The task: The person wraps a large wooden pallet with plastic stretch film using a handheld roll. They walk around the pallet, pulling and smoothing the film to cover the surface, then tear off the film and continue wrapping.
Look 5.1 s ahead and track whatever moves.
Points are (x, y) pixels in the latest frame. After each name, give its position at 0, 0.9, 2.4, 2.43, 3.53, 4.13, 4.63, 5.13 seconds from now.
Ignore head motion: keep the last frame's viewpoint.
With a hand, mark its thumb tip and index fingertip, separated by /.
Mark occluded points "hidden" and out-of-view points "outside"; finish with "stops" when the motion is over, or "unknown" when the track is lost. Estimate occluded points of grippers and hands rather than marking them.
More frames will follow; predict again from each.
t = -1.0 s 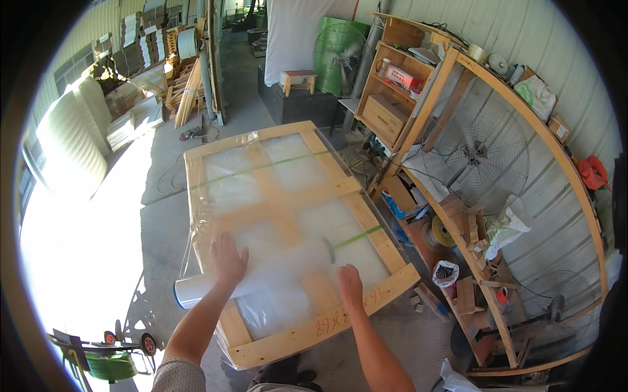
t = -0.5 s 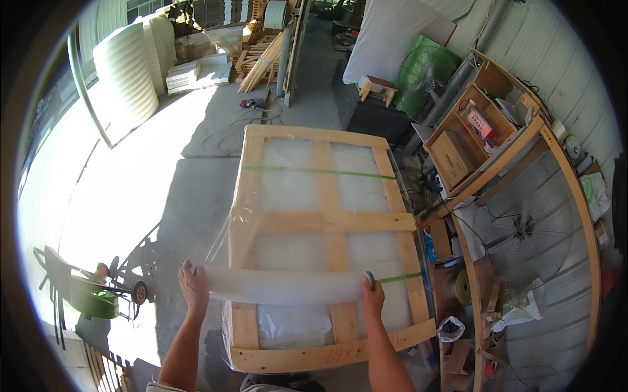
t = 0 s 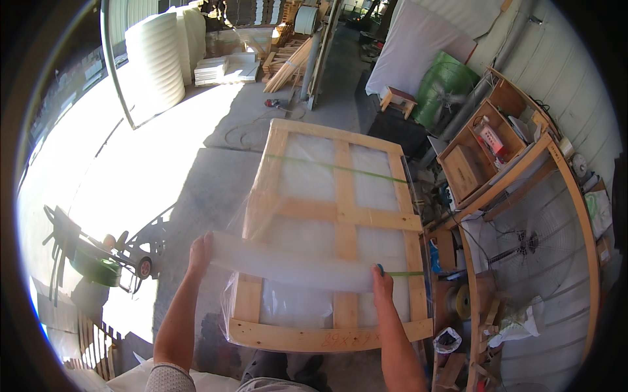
roll of clear stretch film: (292, 268) (290, 376) (271, 354) (271, 354) (294, 381) (306, 353) (331, 267) (332, 243)
left hand: (207, 233)/(211, 242) (222, 360)/(217, 360) (240, 335)/(233, 334) (240, 335)/(233, 333) (223, 361)/(216, 363) (223, 299)/(216, 305) (268, 214)/(263, 220) (249, 284)/(235, 288)
right hand: (375, 266)/(373, 275) (357, 370)/(360, 371) (295, 351)/(293, 345) (303, 352)/(301, 345) (362, 367)/(359, 369) (380, 344)/(377, 342) (407, 266)/(401, 269) (353, 234)/(359, 232)

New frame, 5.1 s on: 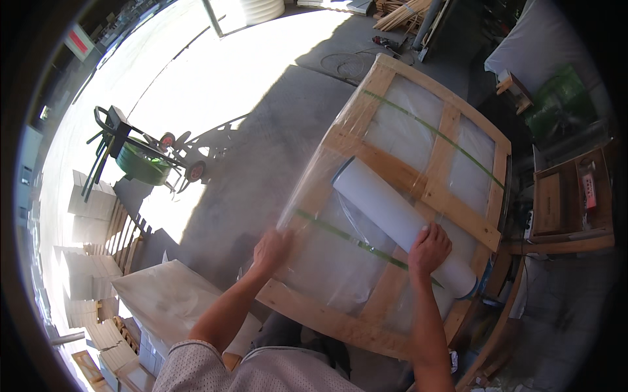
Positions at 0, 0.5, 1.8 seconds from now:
roll of clear stretch film: (404, 224) (414, 211) (417, 209)
left hand: (291, 233)/(275, 231) (247, 276)/(258, 269) (236, 302)/(247, 305)
right hand: (431, 226)/(437, 225) (443, 207)/(444, 214) (447, 203)/(446, 211)

